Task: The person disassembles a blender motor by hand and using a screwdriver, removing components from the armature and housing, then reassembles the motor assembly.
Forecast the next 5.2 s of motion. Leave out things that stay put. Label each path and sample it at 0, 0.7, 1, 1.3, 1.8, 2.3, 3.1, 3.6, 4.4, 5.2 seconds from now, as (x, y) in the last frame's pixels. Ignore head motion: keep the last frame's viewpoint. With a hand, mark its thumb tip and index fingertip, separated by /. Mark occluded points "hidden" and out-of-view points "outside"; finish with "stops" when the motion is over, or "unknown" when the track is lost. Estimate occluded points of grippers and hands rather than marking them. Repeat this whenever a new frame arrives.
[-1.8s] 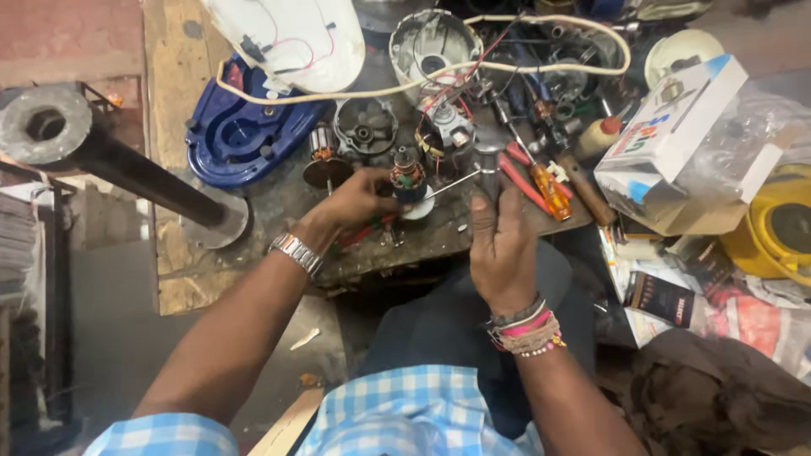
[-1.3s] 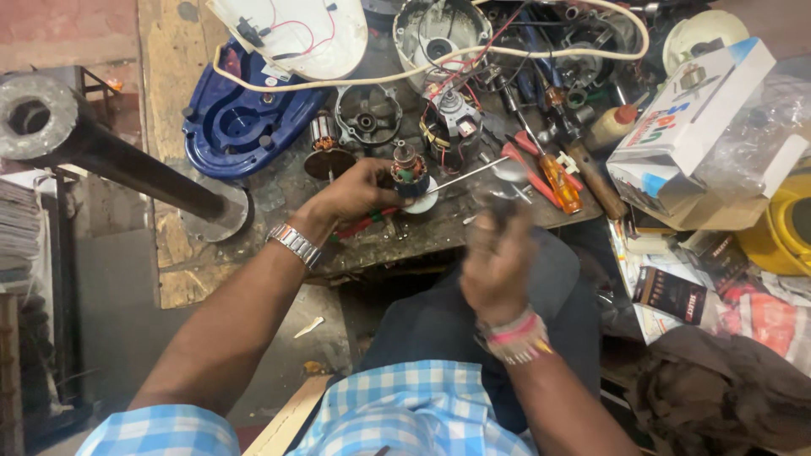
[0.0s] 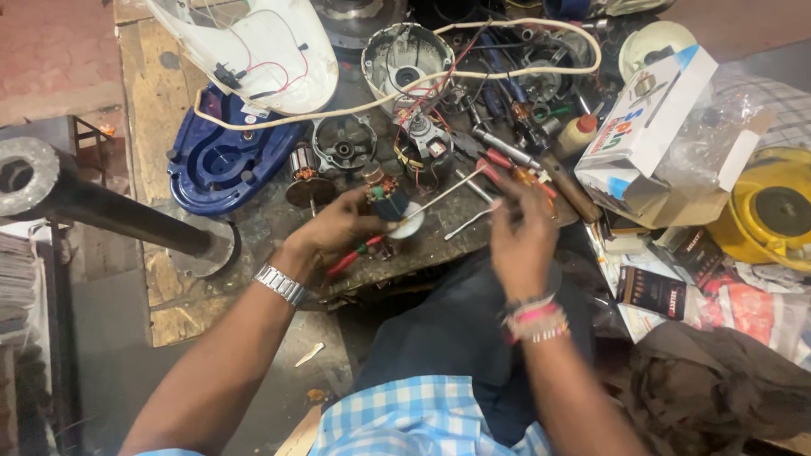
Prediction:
motor armature with white fan disc: (389, 201) (431, 202) (435, 201) (442, 192) (458, 193) (467, 195) (494, 198) (496, 199) (483, 212) (457, 201)
red-handled screwdriver: (399, 223) (448, 240) (443, 248) (373, 275) (288, 275) (254, 282) stops
grey motor stator housing with red wires: (424, 146) (424, 146) (424, 146) (424, 146) (424, 146) (424, 146) (424, 147) (426, 145) (412, 119) (423, 154)
left hand: (390, 225)/(397, 195) (432, 231)/(440, 217) (426, 243)/(440, 221) (365, 271)/(383, 266) (293, 282)/(297, 262) (344, 233)/(331, 201) (433, 183)/(398, 110) (441, 172)/(403, 117) (410, 136)/(384, 106) (416, 153)/(396, 146)
right hand: (493, 205)/(502, 183) (443, 243)/(460, 210) (445, 238)/(465, 209) (452, 230)/(472, 208) (468, 231)/(483, 208) (478, 230)/(488, 205) (504, 236)/(497, 214) (506, 236)/(500, 217) (487, 260)/(526, 215) (461, 249)/(493, 200)

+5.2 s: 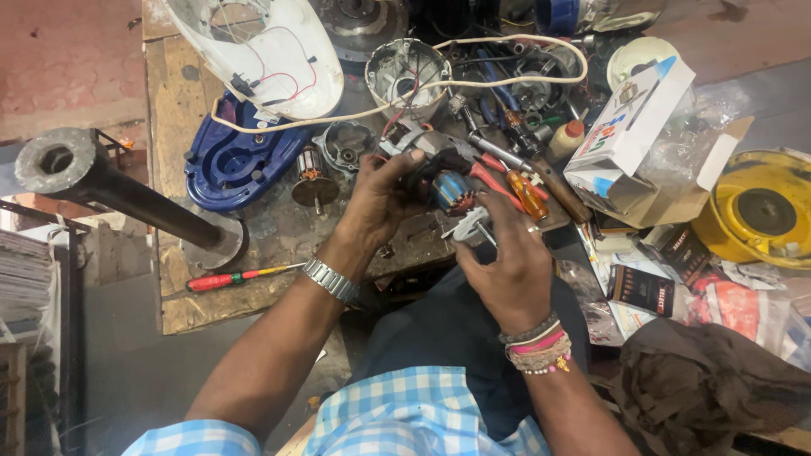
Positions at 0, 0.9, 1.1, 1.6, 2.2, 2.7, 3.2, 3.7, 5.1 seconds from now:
motor armature with white fan disc: (454, 195) (464, 205) (463, 208) (467, 222) (468, 225) (463, 196) (472, 203) (477, 204) (487, 233)
grey motor stator housing with red wires: (422, 155) (436, 161) (436, 162) (445, 169) (448, 171) (437, 171) (447, 177) (445, 177) (459, 183)
left hand: (415, 153)/(397, 149) (441, 184)/(411, 143) (440, 188)/(411, 144) (450, 202)/(419, 141) (452, 206)/(424, 142) (418, 165)/(435, 161) (417, 150)/(459, 156) (416, 163)/(452, 163) (474, 221)/(433, 158)
right hand: (458, 241)/(486, 192) (464, 225)/(491, 198) (459, 233)/(487, 203) (487, 234)/(477, 212) (495, 233)/(480, 212) (440, 241)/(521, 165) (442, 224)/(504, 160) (448, 226)/(502, 160) (465, 251)/(501, 220)

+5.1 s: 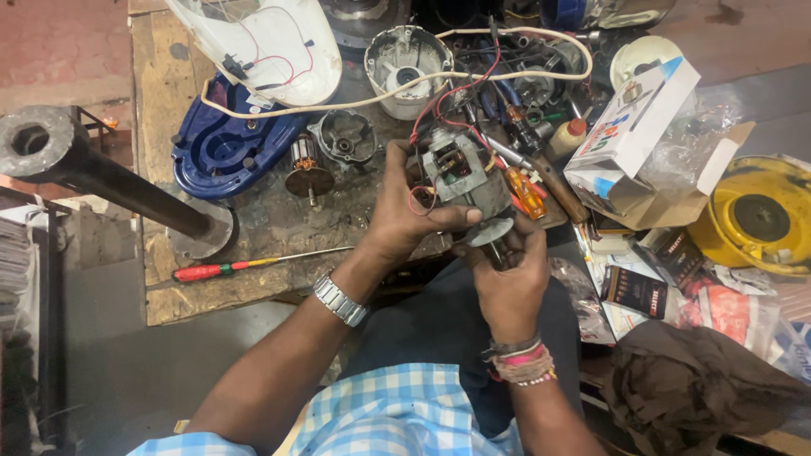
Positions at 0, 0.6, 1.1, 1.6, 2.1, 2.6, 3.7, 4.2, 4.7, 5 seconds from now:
motor armature with white fan disc: (485, 227) (487, 225) (484, 226) (479, 228) (482, 226) (524, 231) (482, 208) (471, 212) stops
grey motor stator housing with red wires: (461, 175) (465, 175) (466, 173) (458, 172) (465, 167) (448, 138) (432, 154) stops
left hand: (474, 215)/(433, 148) (479, 213)/(436, 142) (476, 214)/(435, 139) (471, 214)/(433, 141) (474, 203)/(437, 132) (464, 179)/(420, 112) (310, 214)/(300, 201) (284, 230)/(268, 225) (271, 220)/(267, 210) (287, 213)/(277, 206)
right hand: (463, 245)/(500, 214) (505, 235)/(475, 224) (462, 243)/(493, 212) (495, 233)/(471, 228) (478, 242)/(497, 216) (529, 271)/(528, 254) (498, 243)/(497, 201) (489, 248)/(489, 205) stops

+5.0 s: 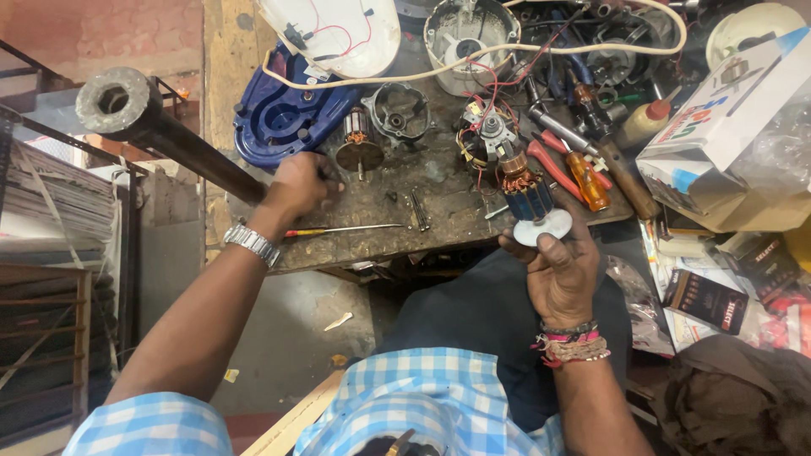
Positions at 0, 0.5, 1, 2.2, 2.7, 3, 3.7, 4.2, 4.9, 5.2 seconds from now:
motor armature with white fan disc: (530, 199) (527, 199) (531, 198) (539, 193) (548, 191) (552, 191) (558, 193) (550, 195) (534, 141) (541, 134)
grey motor stator housing with red wires: (488, 134) (488, 134) (488, 134) (488, 134) (488, 134) (488, 134) (494, 130) (479, 93) (588, 2) outside
left hand: (338, 187)/(330, 179) (342, 190)/(335, 180) (393, 151)/(392, 143) (532, 155)/(527, 117) (561, 170)/(563, 118) (494, 160)/(466, 100) (502, 173)/(475, 94) (502, 134)/(448, 66) (574, 88)/outside (581, 97)/outside
right hand: (545, 238)/(550, 195) (543, 239)/(548, 196) (542, 236)/(550, 193) (545, 229)/(552, 182) (558, 228)/(544, 181) (566, 232)/(541, 192) (574, 234)/(544, 196) (568, 236)/(538, 200) (552, 188)/(533, 148) (556, 178)/(544, 129)

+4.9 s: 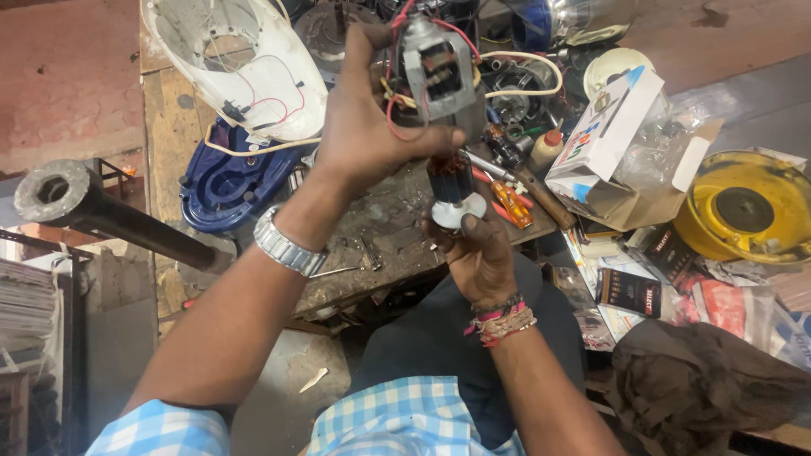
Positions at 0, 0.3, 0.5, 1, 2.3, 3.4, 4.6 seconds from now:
motor armature with white fan disc: (451, 181) (454, 175) (452, 173) (454, 183) (459, 179) (440, 212) (438, 225)
grey motor stator housing with red wires: (436, 86) (442, 83) (442, 79) (446, 97) (452, 107) (410, 172) (408, 200)
left hand: (462, 139)/(401, 35) (466, 146)/(405, 37) (465, 143)/(403, 35) (464, 158)/(408, 48) (466, 164)/(412, 56) (414, 187)/(402, 156) (402, 197)/(418, 187)
right hand: (471, 218)/(453, 187) (470, 210)/(458, 171) (467, 210)/(463, 167) (473, 202)/(459, 164) (470, 198)/(467, 164) (474, 207)/(438, 210) (419, 249)/(461, 187)

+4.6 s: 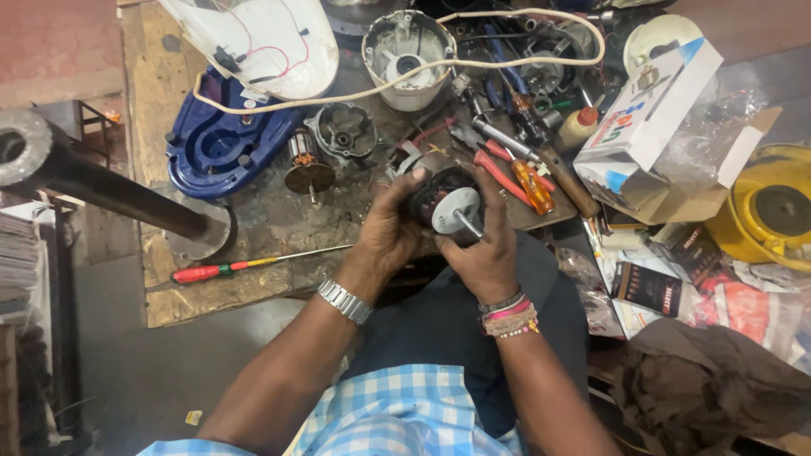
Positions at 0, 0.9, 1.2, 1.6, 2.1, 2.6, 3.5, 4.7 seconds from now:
motor armature with white fan disc: (454, 205) (460, 209) (457, 217) (449, 204) (445, 204) (420, 176) (404, 168) (444, 196)
grey motor stator housing with red wires: (427, 179) (427, 169) (431, 171) (421, 177) (424, 185) (419, 172) (406, 163) (418, 182)
steel ratchet wrench: (499, 137) (499, 137) (499, 137) (499, 137) (499, 137) (499, 137) (514, 130) (484, 116)
left hand: (417, 173)/(432, 161) (447, 192)/(405, 143) (451, 196)/(408, 145) (414, 169)/(421, 150) (392, 162)/(434, 166) (382, 149)/(432, 154) (367, 145)/(425, 150) (405, 158)/(426, 157)
right hand: (431, 230)/(484, 166) (446, 229)/(456, 211) (475, 219)/(444, 222) (430, 237)/(480, 182) (421, 227)/(467, 165) (456, 205)/(488, 145) (514, 144)/(511, 127) (433, 234)/(469, 162)

